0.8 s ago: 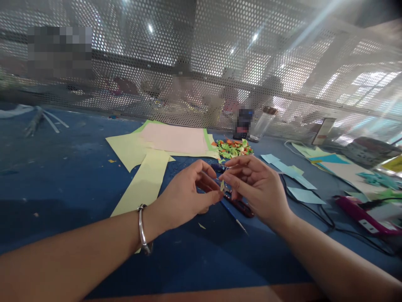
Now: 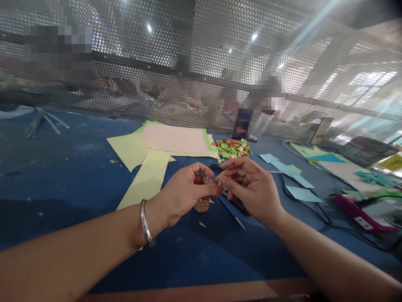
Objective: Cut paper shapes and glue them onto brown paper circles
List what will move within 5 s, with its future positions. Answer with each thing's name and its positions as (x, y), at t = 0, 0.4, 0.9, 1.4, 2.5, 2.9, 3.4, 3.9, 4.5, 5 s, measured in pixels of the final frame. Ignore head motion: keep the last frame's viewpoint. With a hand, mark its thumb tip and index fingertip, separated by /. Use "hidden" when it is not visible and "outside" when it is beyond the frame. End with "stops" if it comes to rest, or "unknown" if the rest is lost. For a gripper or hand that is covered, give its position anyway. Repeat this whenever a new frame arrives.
small yellow paper piece: (217, 182) (202, 166) (198, 160) (197, 156) (210, 181) (214, 187) (211, 196) (213, 193) (204, 197) (203, 197)
dark red-handled snips: (238, 204) (238, 204) (238, 204) (221, 188) (227, 190) (235, 191) (240, 196) (242, 195) (240, 199) (238, 199)
left hand: (228, 187)/(213, 179) (208, 167)/(201, 163) (204, 162)/(199, 160) (203, 160)/(198, 157) (214, 185)/(212, 178) (218, 178)/(210, 184) (217, 189)/(217, 184) (215, 188)/(217, 182) (213, 189)/(204, 195) (210, 191)/(209, 193)
right hand: (220, 178)/(223, 169) (231, 167)/(233, 163) (222, 202)/(230, 204) (228, 203)/(230, 205) (231, 189)/(227, 191) (232, 193)/(228, 196) (232, 197)/(229, 202) (232, 196)/(229, 200) (229, 197)/(225, 201) (228, 197)/(223, 198)

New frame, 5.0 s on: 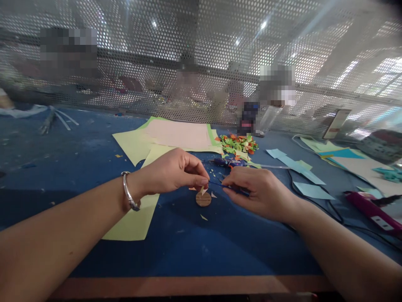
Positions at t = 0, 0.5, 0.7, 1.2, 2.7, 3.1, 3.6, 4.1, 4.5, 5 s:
small yellow paper piece: (203, 190) (205, 189) (206, 186) (206, 187) (206, 186) (206, 185) (205, 179) (198, 167) (204, 171) (214, 181)
dark red-handled snips: (236, 190) (234, 189) (233, 191) (232, 190) (230, 193) (231, 190) (232, 188) (230, 184) (229, 181) hidden
left hand: (210, 184)/(209, 186) (210, 186)/(210, 180) (210, 189)/(212, 181) (212, 182)/(211, 180) (208, 188)/(205, 180) (208, 188)/(208, 179) (207, 183)/(207, 175) (200, 170)/(198, 158) (207, 173)/(204, 161) (216, 187)/(209, 163)
right hand: (229, 190)/(223, 192) (227, 190)/(223, 193) (227, 192)/(224, 198) (227, 192)/(225, 198) (222, 195)/(222, 196) (223, 192)/(222, 195) (225, 190)/(224, 195) (229, 190)/(242, 199) (226, 184)/(233, 191) (221, 184)/(215, 180)

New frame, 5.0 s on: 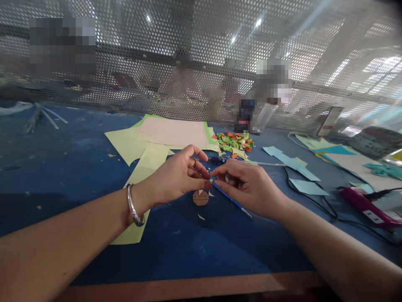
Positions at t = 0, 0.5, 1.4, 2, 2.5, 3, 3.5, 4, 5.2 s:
small yellow paper piece: (211, 180) (212, 181) (214, 177) (216, 165) (215, 155) stops
left hand: (214, 187)/(206, 162) (215, 186)/(206, 162) (217, 182)/(211, 170) (219, 168)/(213, 161) (216, 156)/(211, 150) (213, 156)/(208, 152) (217, 156)/(210, 151) (216, 156)/(210, 152) (218, 155)/(213, 155)
right hand: (219, 184)/(212, 179) (218, 184)/(213, 184) (220, 179)/(213, 179) (221, 166)/(215, 166) (219, 156)/(215, 157) (216, 156)/(212, 157) (219, 156)/(214, 157) (220, 158)/(216, 158) (220, 155)/(218, 157)

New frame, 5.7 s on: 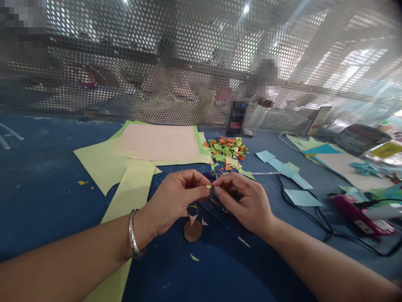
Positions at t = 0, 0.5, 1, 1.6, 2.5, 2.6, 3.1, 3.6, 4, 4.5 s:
small yellow paper piece: (209, 187) (210, 191) (208, 190) (210, 190) (190, 163) (187, 159) (182, 157) (191, 165) (199, 181) (196, 183)
blue hot glue gun: (215, 176) (215, 176) (215, 176) (215, 176) (225, 178) (226, 176) (259, 149) (283, 133) (293, 132) (288, 139)
left hand: (214, 190)/(211, 190) (212, 195)/(210, 195) (213, 195)/(211, 195) (213, 192)/(207, 183) (193, 165)/(188, 164) (190, 162)/(184, 159) (188, 160)/(182, 155) (195, 168)/(191, 164) (201, 185)/(199, 183) (197, 186)/(199, 185)
right hand: (217, 190)/(214, 189) (217, 193)/(213, 192) (218, 191)/(215, 192) (217, 191)/(215, 192) (230, 190)/(237, 188) (231, 185)/(237, 184) (260, 155)/(260, 161) (285, 153)/(275, 156) (291, 155)/(280, 154) (278, 158)/(278, 154)

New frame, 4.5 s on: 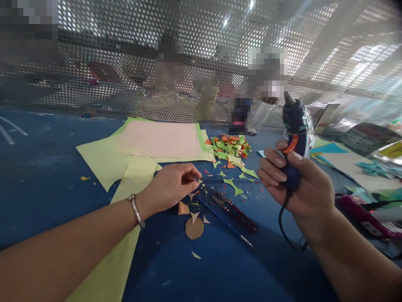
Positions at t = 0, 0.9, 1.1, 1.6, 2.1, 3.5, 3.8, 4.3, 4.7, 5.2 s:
blue hot glue gun: (298, 134) (267, 158) (263, 164) (249, 169) (248, 170) (254, 180) (240, 183) (232, 188) (228, 191) (228, 191)
small peach paper cutout: (183, 208) (183, 208) (183, 208) (181, 210) (178, 213) (202, 188) (196, 192) (194, 193) (196, 196) (203, 203)
left hand: (199, 183)/(201, 182) (190, 187)/(190, 185) (193, 197)/(190, 184) unknown
right hand: (286, 155)/(286, 150) (256, 168)/(255, 171) (250, 172)/(255, 184) (242, 177)/(247, 188) (240, 177)/(246, 188) (236, 180)/(240, 190) (227, 183)/(236, 192) (232, 181)/(247, 191) (241, 184)/(246, 189) (212, 224)/(213, 223)

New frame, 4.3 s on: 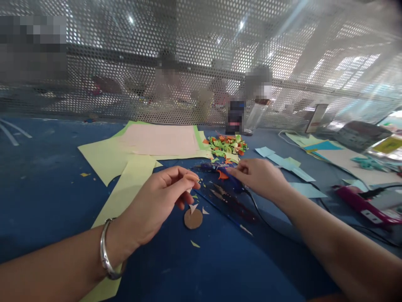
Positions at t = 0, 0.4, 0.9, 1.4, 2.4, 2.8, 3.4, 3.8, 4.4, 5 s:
small peach paper cutout: (191, 180) (193, 183) (200, 190) (202, 190) (208, 187) (203, 189) (202, 188) (202, 190) (203, 191) (209, 194)
left hand: (197, 178)/(199, 183) (197, 179)/(199, 183) (203, 188)/(207, 194) (205, 191)/(208, 199) (212, 194)/(220, 185) (209, 187)/(214, 191) (210, 186)/(208, 188) (206, 188)/(206, 189) (205, 189)/(206, 191) (211, 197)/(209, 197)
right hand: (228, 170)/(243, 180) (236, 171)/(242, 176) (207, 201)/(209, 204) (210, 197)/(213, 204) (219, 191)/(220, 193) (215, 198)/(215, 195) (215, 199)/(214, 197) (213, 201)/(213, 197) (215, 200)/(213, 198) (221, 199)/(214, 200)

